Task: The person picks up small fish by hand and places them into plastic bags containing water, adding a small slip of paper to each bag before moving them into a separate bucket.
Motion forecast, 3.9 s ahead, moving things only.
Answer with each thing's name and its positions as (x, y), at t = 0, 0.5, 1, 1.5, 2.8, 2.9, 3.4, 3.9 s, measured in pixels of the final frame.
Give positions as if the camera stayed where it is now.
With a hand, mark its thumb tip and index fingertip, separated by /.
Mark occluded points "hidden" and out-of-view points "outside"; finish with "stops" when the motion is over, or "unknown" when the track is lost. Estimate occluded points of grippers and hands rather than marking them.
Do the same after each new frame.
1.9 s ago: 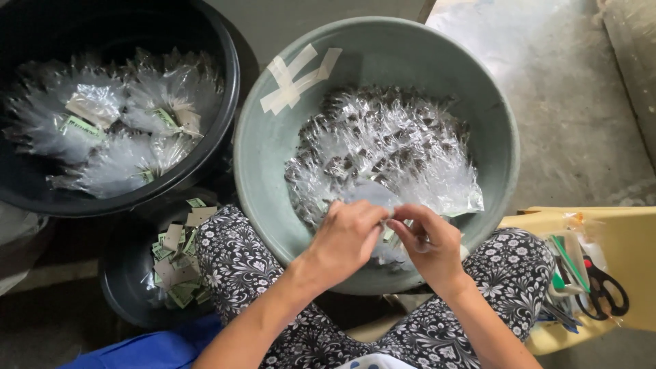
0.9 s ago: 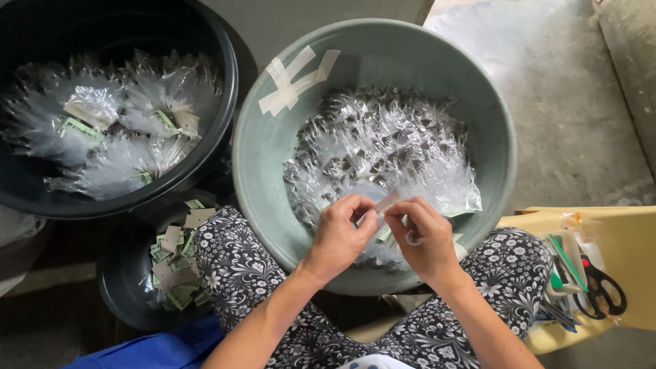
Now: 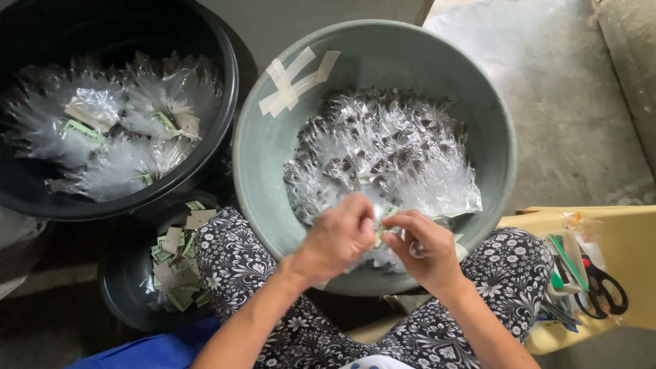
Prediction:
bundle of clear packets with green labels: (375, 234) (394, 241) (432, 264) (402, 249) (386, 233) (391, 228) (414, 259) (396, 232)
clear packet with green label: (447, 189) (447, 189) (446, 186) (392, 148) (394, 213) hidden hidden hidden
clear packet with green label: hidden hidden hidden hidden (425, 168) (425, 168) (414, 172) (389, 144)
left hand: (374, 225)/(373, 224) (409, 248)/(403, 230) (426, 224)/(424, 233) (362, 142)/(375, 144) (389, 224)/(389, 220) (416, 229)/(419, 225) (405, 193)/(402, 208) (373, 139)/(380, 135)
right hand: (384, 228)/(379, 223) (418, 256)/(418, 259) (432, 322)/(426, 329) (427, 285)/(424, 287) (402, 226)/(403, 220) (409, 230)/(408, 226) (423, 312)/(423, 311) (429, 240)/(427, 237)

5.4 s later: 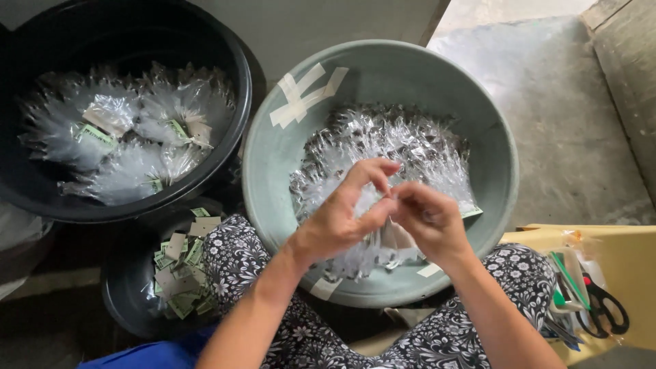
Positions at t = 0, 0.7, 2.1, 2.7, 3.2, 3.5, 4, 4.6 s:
bundle of clear packets with green labels: (367, 234) (359, 221) (294, 210) (282, 214) (302, 226) (303, 231) (300, 228) (255, 141)
left hand: (398, 205)/(397, 191) (364, 201)/(375, 197) (329, 188)/(330, 195) (349, 202)/(334, 189) (347, 203)/(347, 201) (353, 215)/(353, 207) (347, 210)/(345, 214) (210, 44)/(214, 66)
right hand: (387, 208)/(386, 201) (402, 177)/(388, 177) (348, 186)/(344, 179) (342, 206)/(337, 214) (360, 196)/(358, 199) (364, 215)/(361, 217) (369, 213)/(361, 206) (413, 184)/(410, 171)

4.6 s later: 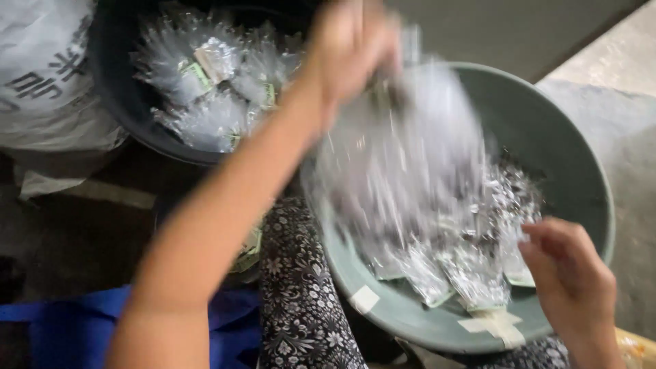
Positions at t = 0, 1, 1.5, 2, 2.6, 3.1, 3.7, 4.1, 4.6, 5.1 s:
bundle of clear packets with green labels: (398, 154) (278, 41) stops
thin clear plastic tie strip: hidden hidden hidden (209, 200) (400, 240) (474, 283) (483, 301) (453, 303) (460, 311) (456, 342)
left hand: (391, 38)/(389, 63) (196, 202)/(197, 200) (270, 208)/(266, 202) (211, 198)/(202, 198) (403, 260)/(397, 238) (471, 315)/(469, 269) (475, 297)/(472, 314) (451, 270)/(456, 271) (469, 319)/(462, 330) (451, 342)/(441, 350)
right hand: (527, 248)/(529, 233) (479, 288)/(472, 274) unknown

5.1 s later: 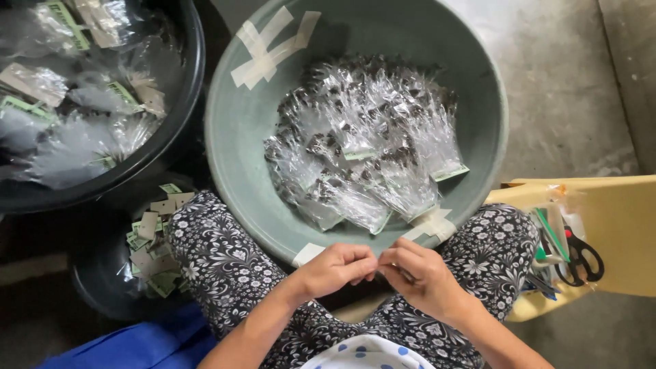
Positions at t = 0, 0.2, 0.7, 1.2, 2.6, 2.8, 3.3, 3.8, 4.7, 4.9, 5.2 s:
thin clear plastic tie strip: (377, 263) (430, 237) (451, 222) (385, 203) hidden hidden hidden hidden hidden hidden hidden
bundle of clear packets with green labels: hidden hidden (353, 194) (379, 198) (413, 204) (402, 204) (390, 207) (396, 209) (365, 211) (366, 212) (375, 210)
clear packet with green label: hidden hidden hidden (303, 167) (303, 167) (303, 167) (303, 167) (294, 158) (354, 193) hidden hidden
left hand: (374, 265)/(367, 277) (380, 228)/(377, 227) (368, 200)/(358, 201) (384, 207)/(382, 193) (330, 177)/(322, 169) (400, 195)/(402, 189) (364, 213)/(355, 209) (314, 188)/(313, 186) (354, 188)/(365, 178) (358, 194)/(365, 189) (363, 186)/(364, 183)
right hand: (382, 267)/(381, 265) (431, 244)/(430, 242) (447, 223)/(450, 218) (392, 200)/(391, 202) (428, 195)/(435, 207) (429, 182)/(429, 180) (418, 191)/(415, 189) (432, 191)/(429, 187) (372, 184)/(369, 186) (365, 191)/(360, 184) (388, 199)/(388, 190)

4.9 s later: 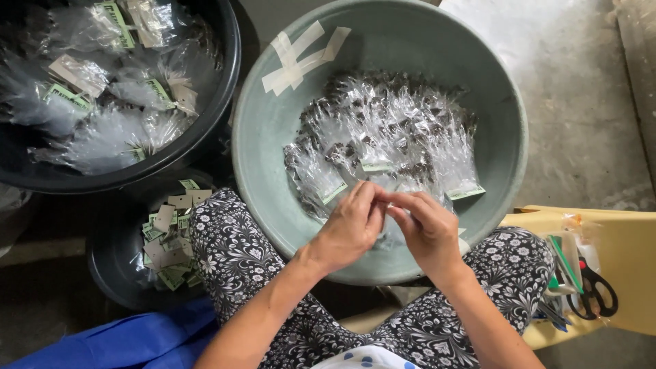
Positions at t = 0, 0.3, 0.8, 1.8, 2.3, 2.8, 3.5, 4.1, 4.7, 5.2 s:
bundle of clear packets with green labels: (387, 225) (396, 225) (409, 223) (406, 227) (378, 219) (382, 216) (387, 222) (402, 233) (403, 227) (394, 226)
clear packet with green label: (321, 179) (321, 179) (321, 179) (305, 157) (372, 194) (380, 201) hidden hidden hidden hidden
clear packet with green label: hidden hidden hidden (375, 147) (375, 147) (375, 147) (375, 147) (375, 147) (379, 148) (356, 161)
left hand: (381, 207)/(388, 204) (387, 200)/(388, 197) (357, 198)/(364, 187) (311, 180)/(318, 179) (369, 203)/(374, 190) (378, 208)/(391, 203) (387, 214)/(392, 211) (410, 223)/(421, 220) (369, 171)/(370, 170) (348, 166)/(350, 155)
right hand: (388, 205)/(384, 198) (409, 215)/(410, 206) (459, 211)/(458, 207) (449, 212)/(446, 208) (380, 204)/(379, 204) (389, 204)/(385, 200) (395, 215)/(397, 210) (426, 227)/(422, 218) (445, 235)/(442, 236) (415, 210)/(413, 207)

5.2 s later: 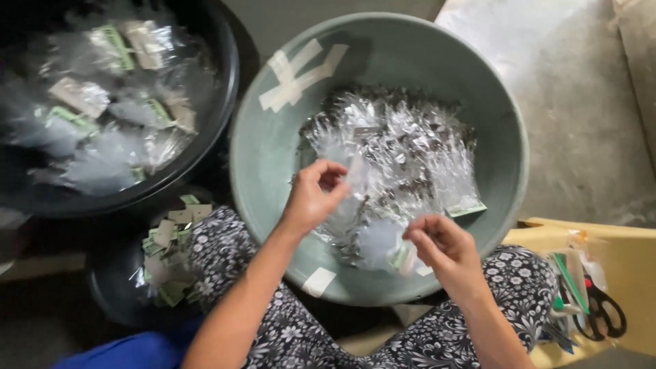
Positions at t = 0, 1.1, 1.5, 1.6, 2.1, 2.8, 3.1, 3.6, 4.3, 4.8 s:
bundle of clear packets with green labels: (390, 248) (357, 255) (355, 245) (353, 244) (356, 247) (360, 244) (357, 247) (364, 255) (388, 246) (388, 244)
clear packet with green label: (351, 182) (339, 241) (346, 228) (344, 228) (346, 237) (356, 231) hidden hidden hidden hidden
left hand: (343, 186)/(346, 175) (355, 245)/(359, 238) (350, 239)/(359, 223) (347, 236)/(358, 223) (360, 238)/(364, 231) (353, 233)/(366, 224) (356, 242)/(363, 237) (374, 248)/(374, 244) (356, 145)/(367, 143) (340, 126)/(343, 128)
right hand: (411, 232)/(409, 229) (358, 242)/(354, 238) (364, 230)/(355, 235) (363, 231)/(355, 234) (364, 237)/(360, 222) (367, 230)/(363, 231) (354, 234)/(350, 227) (392, 254)/(389, 242) (421, 281)/(419, 279) (424, 262)/(422, 259)

